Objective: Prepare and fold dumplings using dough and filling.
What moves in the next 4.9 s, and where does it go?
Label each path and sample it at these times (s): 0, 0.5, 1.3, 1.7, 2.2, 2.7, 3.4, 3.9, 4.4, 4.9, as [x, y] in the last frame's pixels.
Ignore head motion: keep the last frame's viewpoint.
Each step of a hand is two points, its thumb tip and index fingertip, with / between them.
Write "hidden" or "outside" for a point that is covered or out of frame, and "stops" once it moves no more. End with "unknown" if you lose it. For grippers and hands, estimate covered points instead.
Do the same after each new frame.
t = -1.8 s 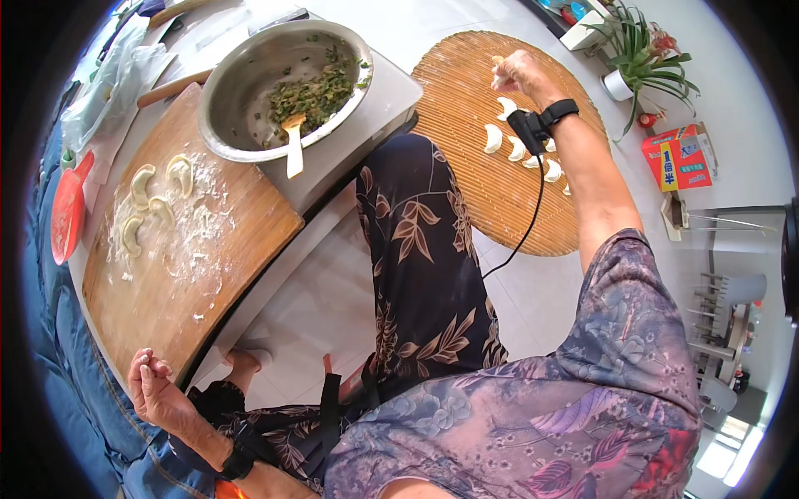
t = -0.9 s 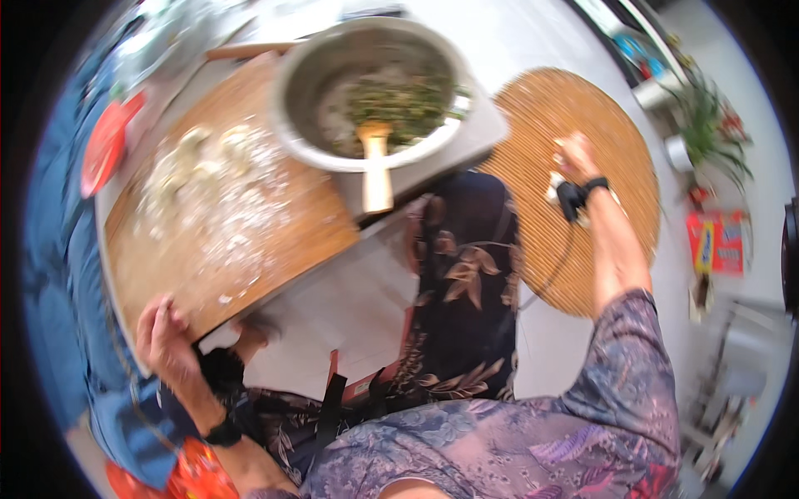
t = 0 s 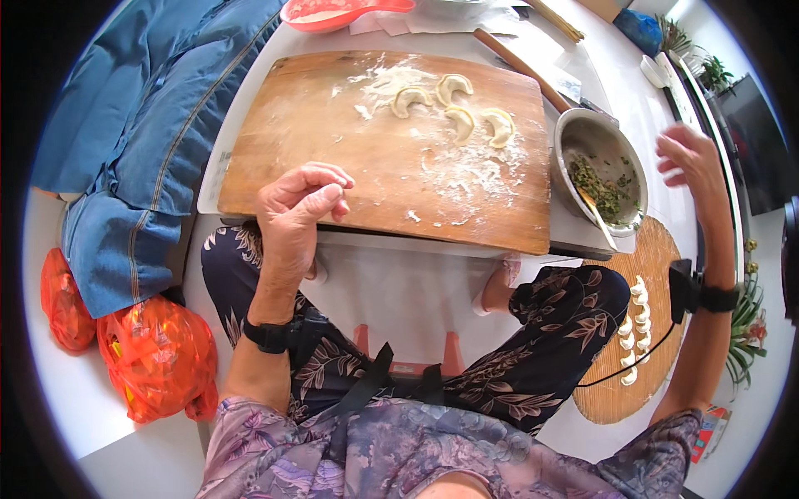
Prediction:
crescent dumpling: [462, 121] [462, 121] [462, 100] [628, 225] [699, 326] [669, 353] [660, 346] stops
left hand: [335, 187]/[341, 184] [324, 211]/[330, 205] [321, 208]/[329, 202] [299, 194]/[315, 182] [298, 170]/[315, 159] [291, 157]/[305, 150] [315, 156]/[328, 151] [318, 158]/[331, 153] stops
right hand: [661, 133]/[661, 142] [476, 105]/[493, 99] [452, 91]/[460, 96] [745, 154]/[735, 145] [699, 318]/[698, 320] [664, 349]/[664, 351] [656, 344]/[656, 348] stops

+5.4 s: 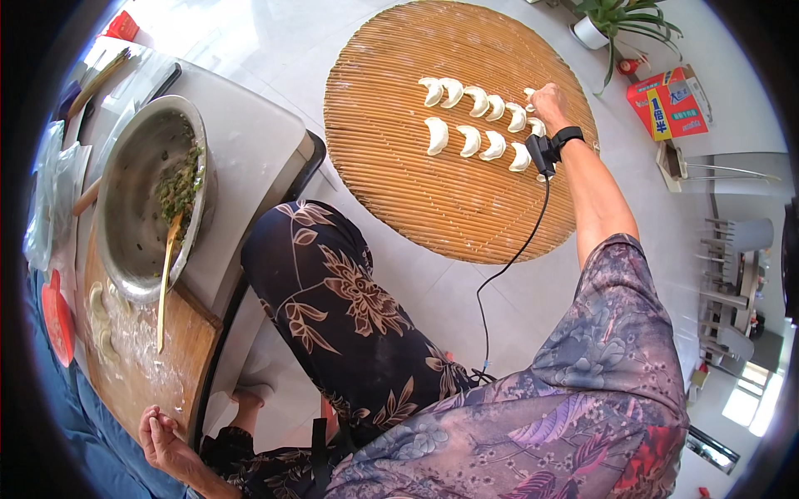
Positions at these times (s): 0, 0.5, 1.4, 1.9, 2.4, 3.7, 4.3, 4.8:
crescent dumpling: [120, 298] [120, 298] [120, 298] [150, 226] [70, 334] [543, 51] [522, 77] [518, 78]
left hand: [149, 422]/[148, 410] [153, 423]/[150, 413] [175, 453]/[174, 448] [179, 465]/[178, 459] [179, 459]/[178, 456] [152, 443]/[147, 430] stops
right hand: [529, 96]/[537, 96] [551, 65]/[565, 76] [93, 312]/[93, 272] [131, 219]/[131, 209] [68, 316]/[69, 293] [534, 48]/[536, 48] [521, 78]/[524, 78] [515, 75]/[521, 83]

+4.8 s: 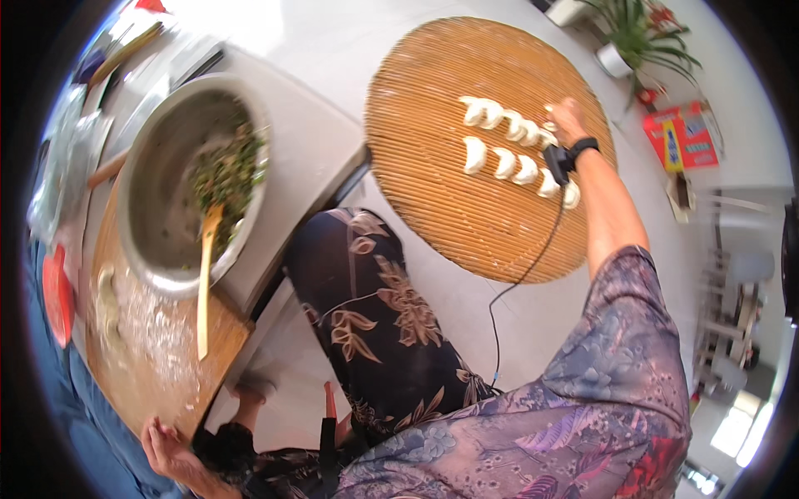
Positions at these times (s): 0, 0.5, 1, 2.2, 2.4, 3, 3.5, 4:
crescent dumpling: [551, 110] [553, 114] [572, 129] [566, 132] stops
crescent dumpling: [106, 287] [106, 287] [106, 287] [106, 287] [113, 271] [107, 269] [261, 97] [541, 18]
left hand: [149, 430]/[146, 419] [153, 426]/[151, 416] [153, 424]/[150, 413] [167, 413]/[168, 411] [168, 413]/[168, 411] [170, 413]/[170, 412] [167, 409]/[167, 405] [158, 415]/[157, 405]
right hand: [547, 106]/[552, 114] [560, 112]/[563, 113] [569, 102]/[571, 107] [101, 271]/[85, 271] [118, 261]/[101, 263] [106, 259]/[103, 252] unknown

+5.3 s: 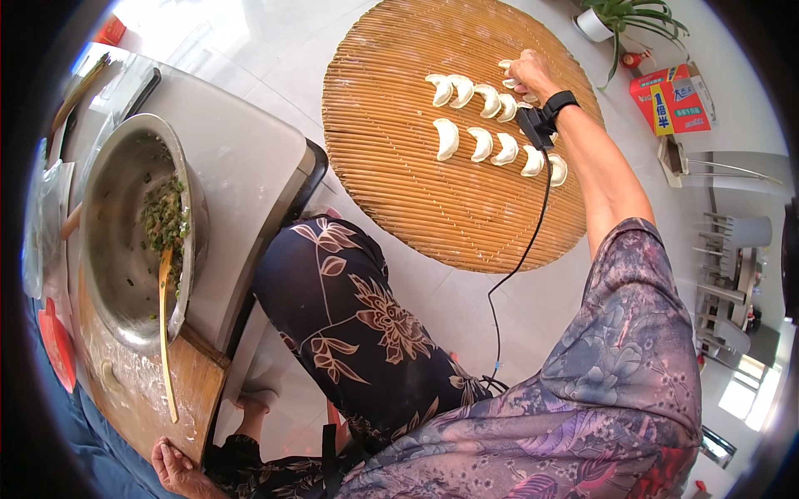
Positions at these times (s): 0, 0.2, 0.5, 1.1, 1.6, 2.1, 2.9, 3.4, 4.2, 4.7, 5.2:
crescent dumpling: [109, 373] [109, 373] [109, 373] [109, 373] [109, 373] [109, 373] [114, 359] hidden [506, 26] [490, 57] [493, 58]
left hand: [160, 448]/[156, 439] [159, 447]/[156, 439] [159, 445]/[157, 437] [159, 442]/[158, 435] [169, 437]/[169, 431] [175, 431]/[174, 429] [179, 433]/[180, 432] [174, 430]/[173, 428] [167, 440]/[164, 431] [164, 447]/[161, 438] [167, 440]/[168, 435]
right hand: [508, 70]/[516, 71] [508, 67]/[516, 73] [520, 61]/[530, 68] [555, 81]/[559, 86] [564, 6]/[561, 2] unknown

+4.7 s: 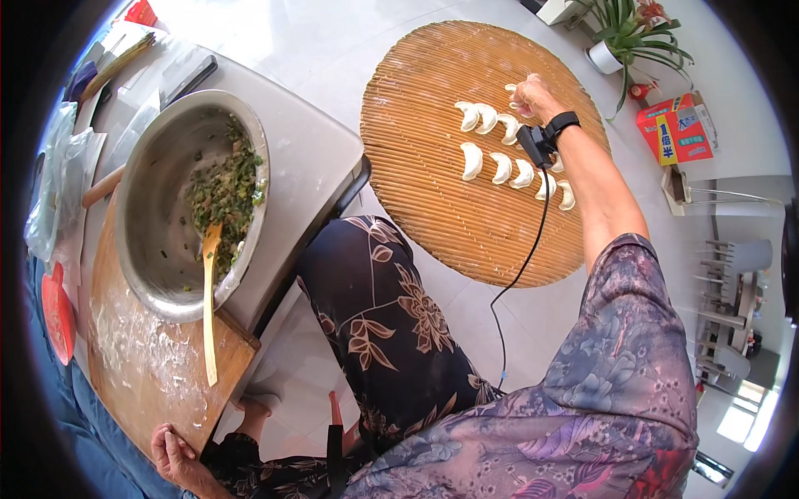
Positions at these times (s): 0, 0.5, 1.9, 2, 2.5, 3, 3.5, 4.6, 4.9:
steel bowl of green filling with wooden spatula: [191, 205] [191, 205] [180, 204] [174, 194] [163, 162] [153, 151] [145, 159] stops
left hand: [162, 434]/[161, 425] [167, 428]/[168, 423] [156, 456]/[157, 453] [152, 458]/[153, 456] [136, 465]/[137, 462] unknown
right hand: [511, 94]/[518, 93] [519, 92]/[520, 92] [259, 197]/[254, 207] [244, 191]/[240, 192] [217, 157]/[220, 159] [200, 140]/[203, 145] [197, 242]/[197, 231] [128, 348]/[135, 338] [129, 349]/[137, 339]

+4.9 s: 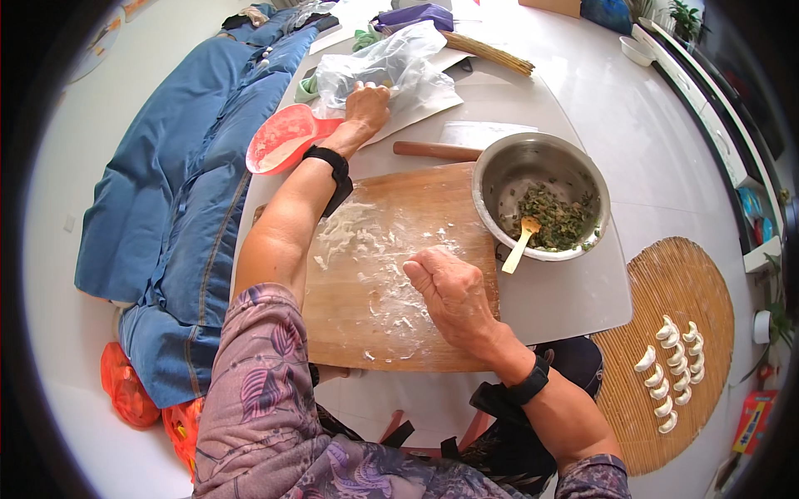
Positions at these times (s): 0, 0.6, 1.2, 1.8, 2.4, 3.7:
translucent plastic bag: [385, 70] [385, 78] [394, 86] [385, 83] [370, 62] [366, 58]
left hand: [378, 105]/[379, 98] [379, 111]/[380, 104] [386, 103]/[383, 104] [358, 72]/[359, 82] [327, 83]/[330, 90] [367, 107]/[366, 104]

